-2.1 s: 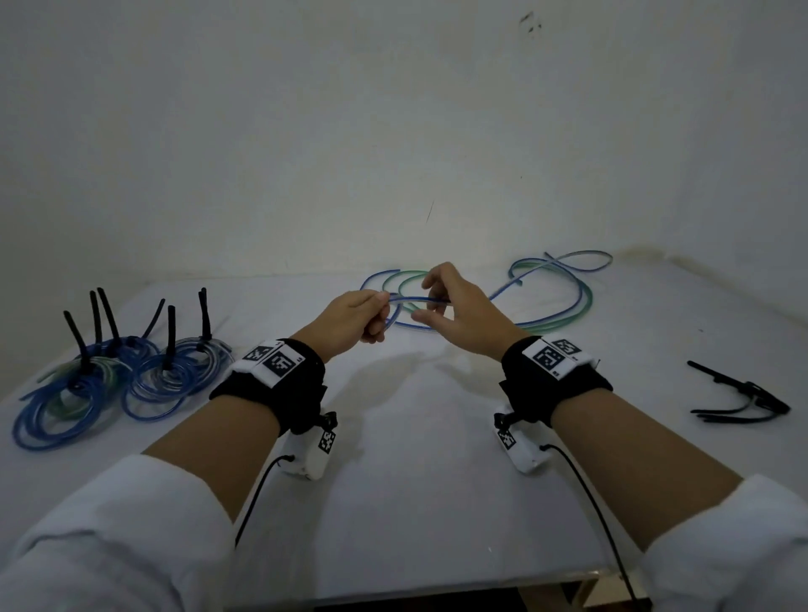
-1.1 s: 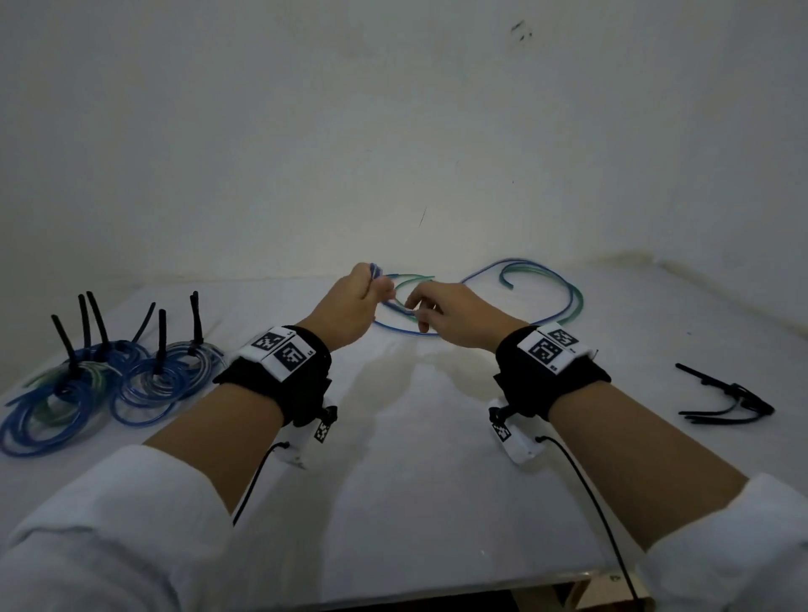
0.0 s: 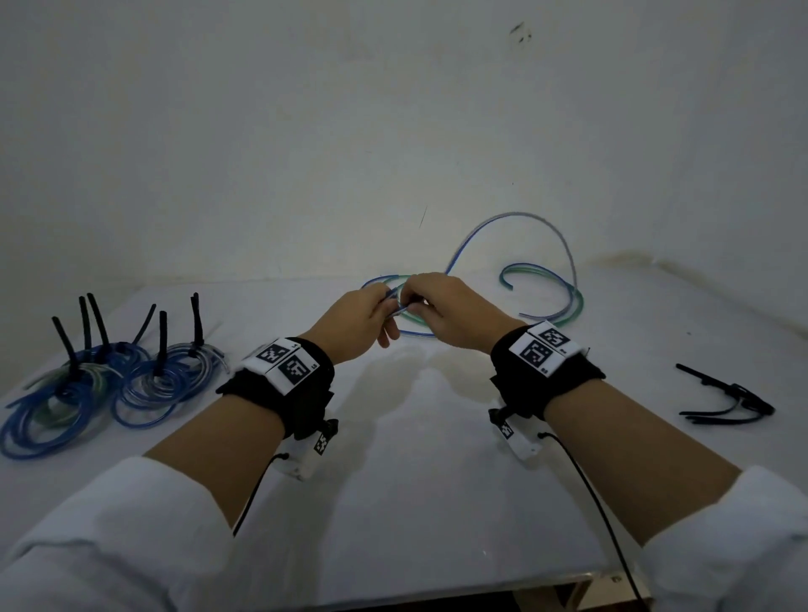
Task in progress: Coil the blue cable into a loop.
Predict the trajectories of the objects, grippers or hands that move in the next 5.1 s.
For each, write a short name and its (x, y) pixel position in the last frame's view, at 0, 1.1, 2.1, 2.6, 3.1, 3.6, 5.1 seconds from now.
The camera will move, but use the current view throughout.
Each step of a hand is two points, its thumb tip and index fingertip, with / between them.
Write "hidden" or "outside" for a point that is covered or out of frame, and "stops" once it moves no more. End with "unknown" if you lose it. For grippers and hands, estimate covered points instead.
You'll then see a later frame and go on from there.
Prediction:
blue cable: (436, 275) (401, 311) (407, 304) (400, 295) (399, 299) (401, 303) (405, 304)
left hand: (393, 296)/(395, 315) (390, 284)/(406, 307) (388, 281)/(383, 303) (366, 270)/(372, 284) (387, 285)/(392, 304) (389, 287)/(396, 306) (382, 285)/(383, 298)
right hand: (412, 306)/(408, 305) (422, 292)/(424, 289) (425, 301)/(424, 291) (429, 292)/(427, 299) (411, 299)/(411, 292) (414, 291)/(416, 291) (424, 296)/(419, 291)

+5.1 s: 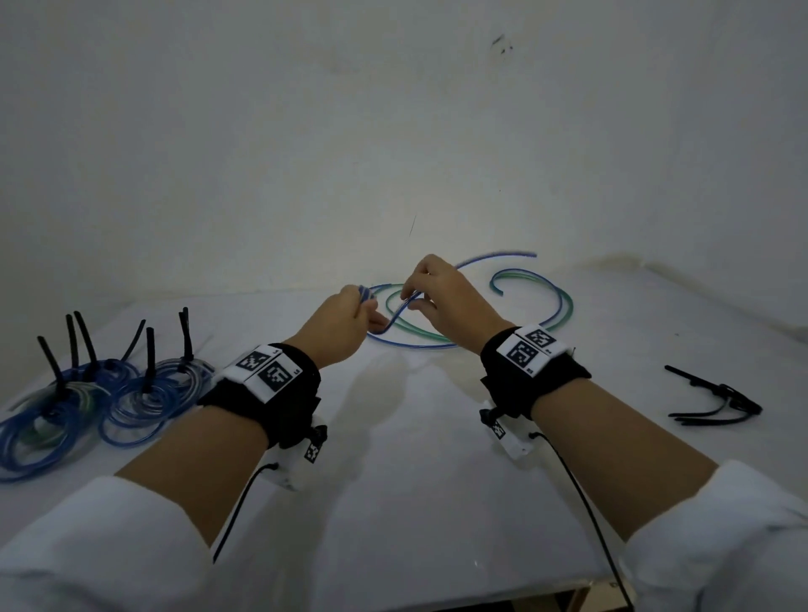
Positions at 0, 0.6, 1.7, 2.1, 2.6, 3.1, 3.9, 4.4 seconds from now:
blue cable: (394, 313) (391, 311) (382, 314) (372, 289) (368, 283) (390, 289) (447, 320) (544, 326)
left hand: (370, 295)/(371, 308) (383, 303)/(390, 310) (378, 300)/(392, 312) (358, 272)/(375, 279) (352, 265)/(371, 272) (386, 281)/(399, 276) (444, 300)/(448, 306) (536, 305)/(541, 322)
right hand: (413, 304)/(407, 300) (405, 312)/(410, 306) (423, 292)/(418, 289) (438, 302)/(435, 284) (418, 316)/(413, 312) (402, 315)/(407, 323) (452, 305)/(454, 295) (548, 309)/(559, 299)

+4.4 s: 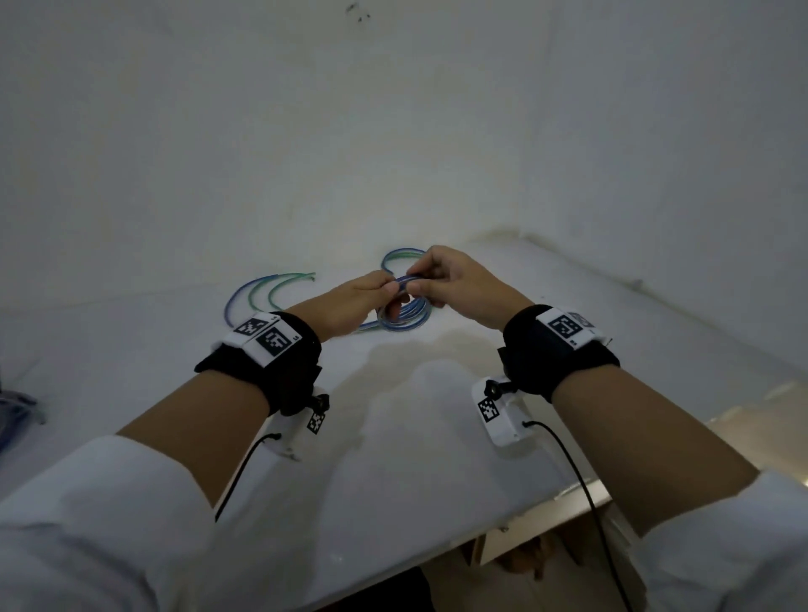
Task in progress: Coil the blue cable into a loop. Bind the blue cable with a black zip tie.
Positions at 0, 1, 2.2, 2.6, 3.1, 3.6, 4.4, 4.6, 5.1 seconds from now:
blue cable: (405, 304) (481, 311) (305, 304) (257, 301) (245, 296) (251, 289) (248, 297) (248, 298) (259, 301)
black zip tie: hidden (561, 367) (348, 283) (282, 258) (266, 254) (267, 275) (263, 282) (264, 281) (274, 286)
left hand: (396, 284)/(402, 300) (472, 286)/(471, 306) (298, 279)/(304, 300) (245, 277)/(246, 287) (230, 267)/(231, 279) (247, 260)/(243, 266) (242, 265)/(241, 273) (244, 265)/(242, 273) (263, 276)/(262, 282)
right hand: (408, 286)/(416, 276) (565, 360)/(557, 363) (354, 276)/(348, 279) (286, 273)/(275, 275) (269, 259)/(261, 269) (273, 266)/(274, 267) (268, 273)/(267, 275) (269, 270)/(267, 274) (274, 266)/(269, 266)

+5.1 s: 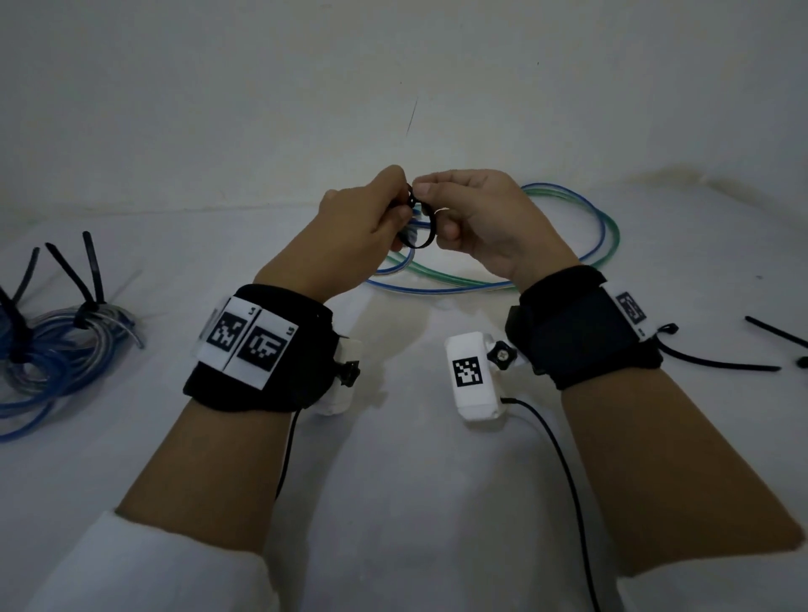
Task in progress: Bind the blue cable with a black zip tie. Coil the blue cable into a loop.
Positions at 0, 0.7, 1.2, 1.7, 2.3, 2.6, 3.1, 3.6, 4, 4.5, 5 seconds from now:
blue cable: (401, 242) (424, 257) (408, 264) (361, 284) (175, 251) (166, 261) (165, 309) (154, 309) stops
black zip tie: (419, 221) (452, 211) (428, 201) (375, 212) (101, 194) (128, 209) (135, 263) (161, 263) stops
blue cable: (467, 290) (467, 290) (467, 290) (467, 290) (467, 290) (467, 290) (467, 290) (467, 290) (432, 284) (432, 230) (450, 167)
left hand: (403, 204)/(402, 213) (427, 219)/(432, 228) (407, 216)/(413, 221) (360, 225)/(370, 232) (189, 229)/(195, 253) (165, 262)/(176, 244) (157, 297)/(171, 300) (306, 270)/(304, 266) (366, 287)/(365, 255) (361, 250)/(361, 251) (351, 222)/(367, 230)
right hand: (418, 191)/(411, 191) (447, 176)/(446, 180) (425, 162)/(423, 166) (379, 170)/(376, 178) (186, 214)/(185, 234) (196, 245)/(193, 236) (210, 289)/(208, 286) (400, 275)/(400, 268) (450, 293)/(442, 289) (460, 237)/(471, 234) (485, 176)/(479, 191)

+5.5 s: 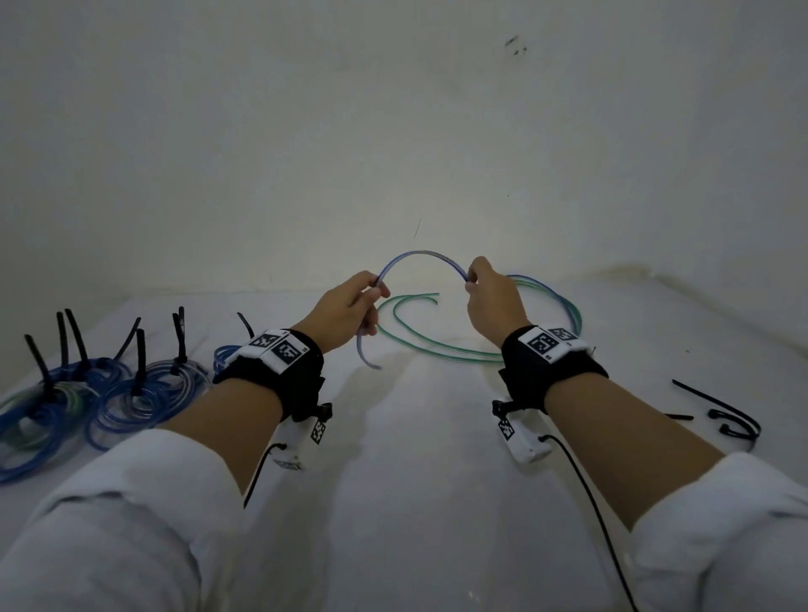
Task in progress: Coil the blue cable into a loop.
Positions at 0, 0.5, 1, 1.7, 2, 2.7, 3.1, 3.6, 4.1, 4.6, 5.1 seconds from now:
blue cable: (429, 252) (413, 246) (419, 252) (398, 327) (404, 316) (401, 277) (398, 306) (394, 323) (394, 321) (389, 321) (382, 312)
left hand: (373, 287)/(384, 297) (369, 292)/(388, 295) (355, 305)/(370, 315) (377, 302)/(387, 316) (391, 305)/(402, 328) (360, 254)/(375, 276) (370, 270)/(376, 283) (384, 294)/(387, 314) (383, 298)/(387, 315) (386, 296)/(394, 316) (369, 283)/(379, 299)
right hand: (480, 290)/(471, 285) (440, 276)/(434, 236) (479, 271)/(468, 272) (408, 325)/(408, 317) (410, 308)/(407, 311) (436, 306)/(434, 299) (422, 315)/(415, 306) (413, 315)/(414, 319) (417, 318)/(416, 322) (416, 307)/(402, 307) (424, 299)/(420, 301)

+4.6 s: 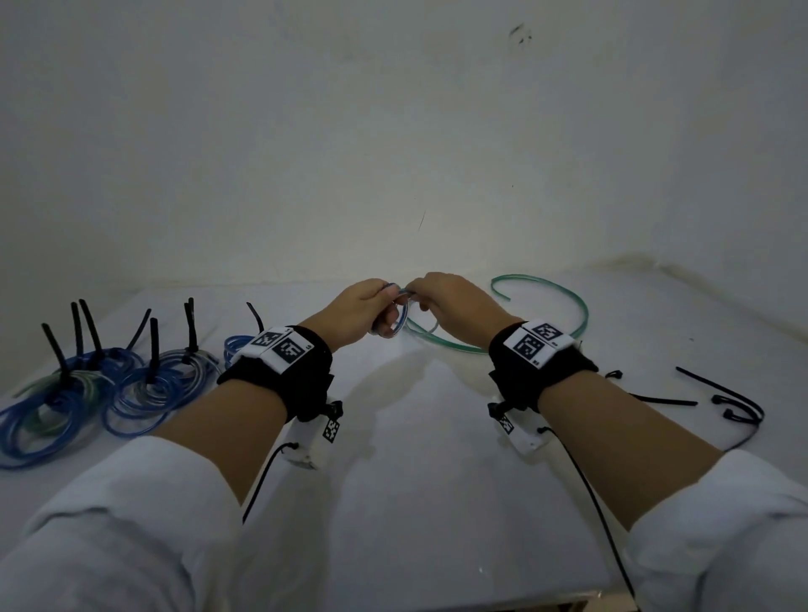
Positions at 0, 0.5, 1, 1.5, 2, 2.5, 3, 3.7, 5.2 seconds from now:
blue cable: (400, 307) (394, 298) (392, 252) (397, 297) (389, 283) (387, 286) (375, 266) (386, 291) (380, 296)
left hand: (395, 285)/(402, 305) (378, 272)/(388, 288) (376, 229)/(393, 235) (377, 276)/(374, 288) (383, 277)/(383, 292) (374, 271)/(379, 287) (350, 244)/(363, 255) (380, 274)/(371, 285) (367, 268)/(372, 289)
right hand: (424, 296)/(410, 296) (431, 288)/(428, 290) (438, 297)/(426, 295) (418, 286)/(412, 279) (393, 291)/(401, 283) (414, 276)/(415, 274) (441, 278)/(431, 277) (407, 312)/(399, 310) (422, 288)/(417, 285)

